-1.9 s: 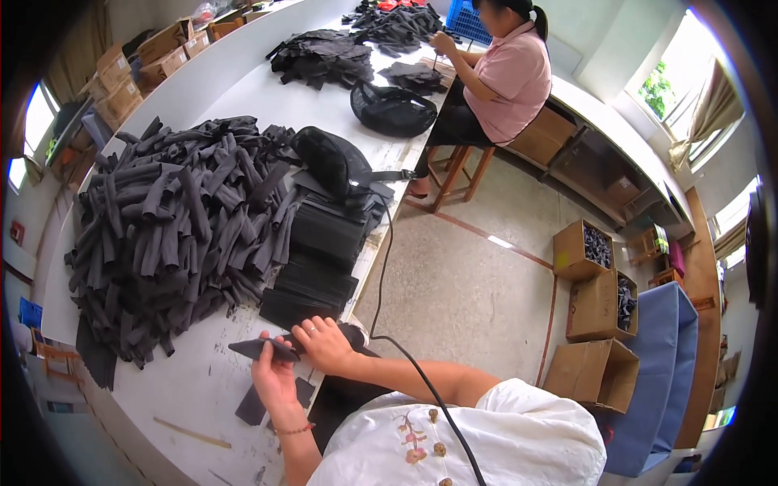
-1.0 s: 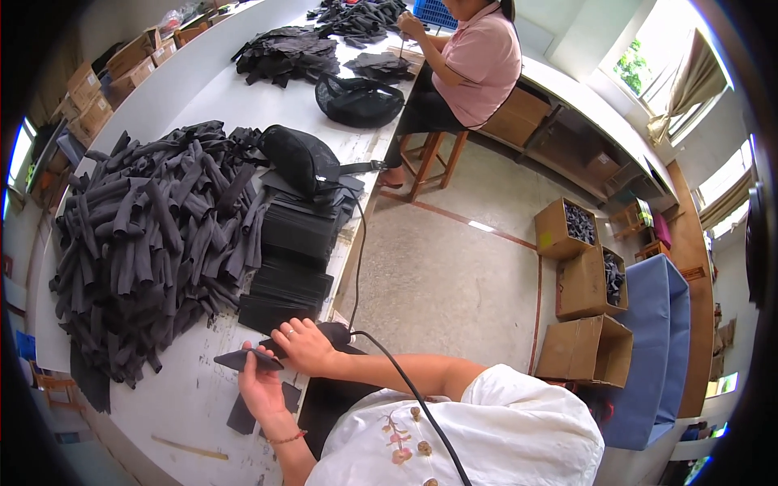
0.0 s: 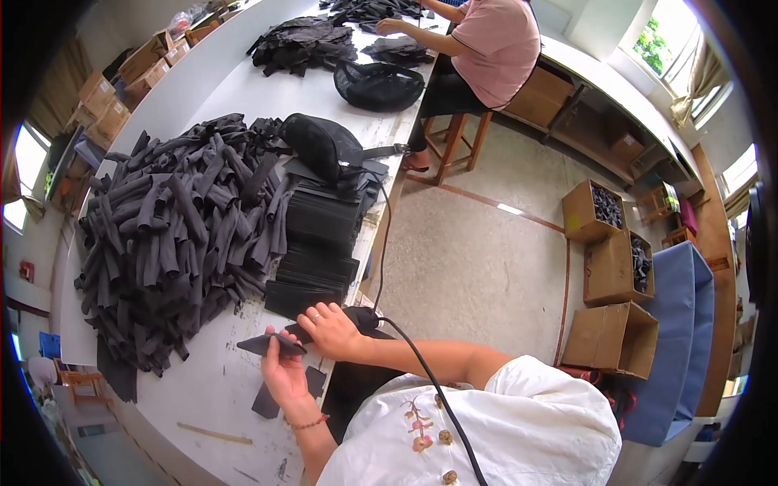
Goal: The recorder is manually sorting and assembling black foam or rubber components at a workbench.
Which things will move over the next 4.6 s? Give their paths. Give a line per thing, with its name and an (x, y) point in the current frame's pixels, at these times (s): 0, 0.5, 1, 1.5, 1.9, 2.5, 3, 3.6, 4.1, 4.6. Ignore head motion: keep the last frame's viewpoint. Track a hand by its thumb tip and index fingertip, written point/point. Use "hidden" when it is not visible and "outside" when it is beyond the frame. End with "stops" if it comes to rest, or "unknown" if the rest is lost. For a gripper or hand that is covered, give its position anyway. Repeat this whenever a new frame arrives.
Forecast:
gray fabric sleeve: (269, 346) (267, 339) (270, 338) (263, 348) (270, 358) (271, 342) (241, 328) (253, 350) (251, 349) (249, 362)
flat black insert strip: (299, 332) (302, 330) (303, 330) (299, 333) (291, 327) (285, 326) (306, 288) (287, 341) stops
left hand: (270, 339)/(269, 326) (268, 333)/(269, 321) (269, 333)/(270, 321) (262, 341)/(263, 328) (283, 352)/(274, 340) (282, 340)/(279, 331) (235, 321)/(238, 311) (248, 343)/(249, 332) (240, 345)/(248, 331) (265, 352)/(243, 337)
right hand: (312, 342)/(302, 320) (317, 337)/(307, 316) (315, 341)/(304, 319) (314, 339)/(303, 318) (306, 340)/(293, 308) (303, 343)/(298, 326) (314, 301)/(299, 272) (305, 339)/(286, 336) (301, 336)/(282, 335) (297, 347)/(276, 338)

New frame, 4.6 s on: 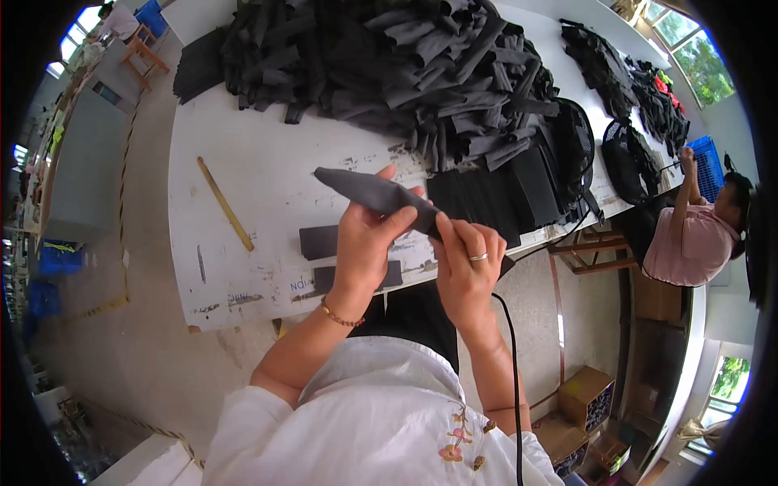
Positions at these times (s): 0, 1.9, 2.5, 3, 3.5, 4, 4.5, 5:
gray fabric sleeve: (377, 197) (371, 198) (354, 193) (384, 203) (388, 210) (368, 209) (358, 266) (361, 272)
left hand: (411, 211)/(394, 172) (380, 184)/(406, 174) (349, 174)/(385, 157) (334, 186)/(348, 177) (334, 187)/(349, 180) (321, 179)/(333, 176) (327, 257)/(315, 261) (325, 142)/(322, 135)
right hand: (435, 240)/(443, 216) (422, 236)/(423, 231) (415, 214)/(414, 216) (446, 210)/(442, 212) (447, 208)/(444, 205) (420, 198)/(417, 202) (394, 245)/(398, 241) (440, 226)/(454, 214)

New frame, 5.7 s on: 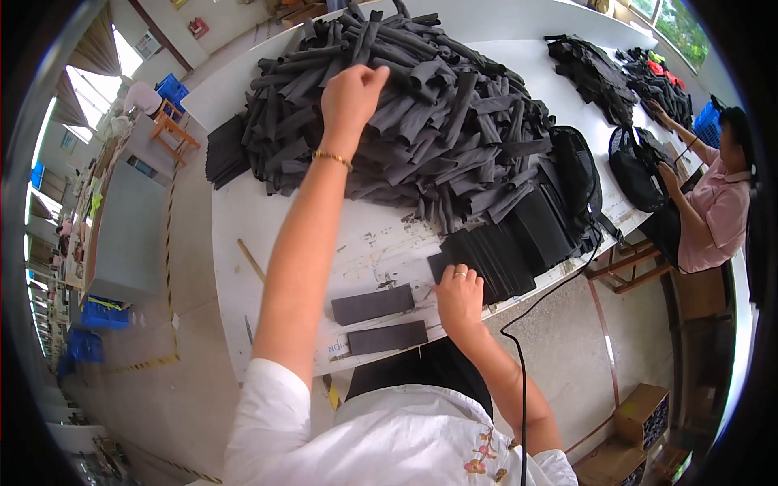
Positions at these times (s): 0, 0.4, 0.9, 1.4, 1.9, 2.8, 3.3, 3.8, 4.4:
gray fabric sleeve: hidden (381, 139) (377, 242) (375, 251) (393, 246) (379, 252) (386, 260) (371, 265) (390, 262)
flat black insert strip: (440, 267) (434, 275) (443, 301) hidden hidden (461, 269) stops
left hand: (388, 73)/(372, 82) (383, 127)/(379, 135) (374, 239)/(378, 231) (372, 242)/(385, 240) (401, 248)/(400, 230) (383, 251)/(387, 236) (389, 260)/(395, 244) (379, 267)/(381, 249) (400, 262)/(400, 246)
right hand: (439, 287)/(453, 276) (437, 294)/(440, 288) (438, 332)/(455, 305) (508, 285)/(519, 267) (515, 305)/(535, 312) (457, 288)/(475, 264) (452, 288)/(472, 263) unknown

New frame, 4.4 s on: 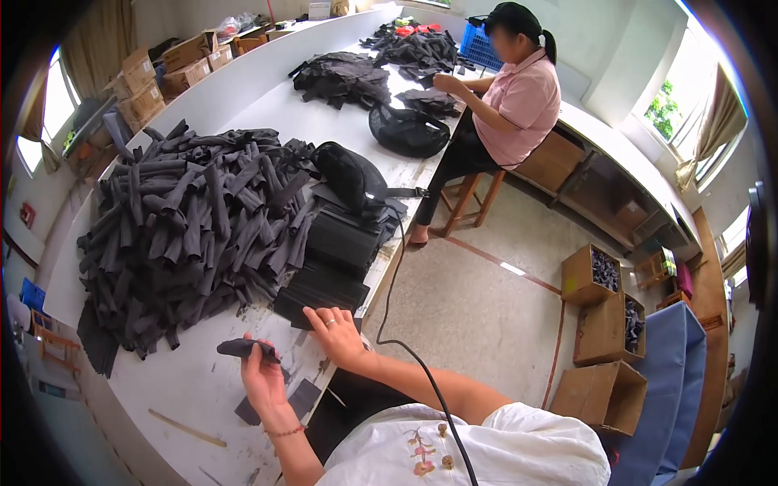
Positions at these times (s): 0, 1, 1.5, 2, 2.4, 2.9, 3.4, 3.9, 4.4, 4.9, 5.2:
gray fabric sleeve: (248, 350) (260, 333) (261, 323) (267, 315) (263, 318) (230, 337) (245, 351) (252, 354) (244, 350) stops
flat black insert strip: (303, 318) (302, 322) (302, 323) (305, 322) (301, 325) (318, 324) (288, 353) (294, 348) (293, 342) (305, 351) (307, 360)
left hand: (253, 345)/(247, 332) (266, 330)/(261, 318) (265, 318)/(263, 307) (271, 314)/(268, 301) (268, 317)/(264, 304) (238, 331)/(228, 319) (251, 344)/(244, 334) (257, 348)/(251, 336) (264, 345)/(245, 330) (268, 338)/(275, 321) (257, 338)/(266, 328)
right hand: (313, 334)/(307, 307) (311, 339)/(306, 308) (310, 340)/(304, 312) (313, 341)/(306, 311) (311, 344)/(305, 314) (328, 336)/(318, 309) (312, 354)/(291, 344) (323, 346)/(297, 339) (306, 346)/(285, 330) (302, 357)/(290, 340) (302, 366)/(295, 350)

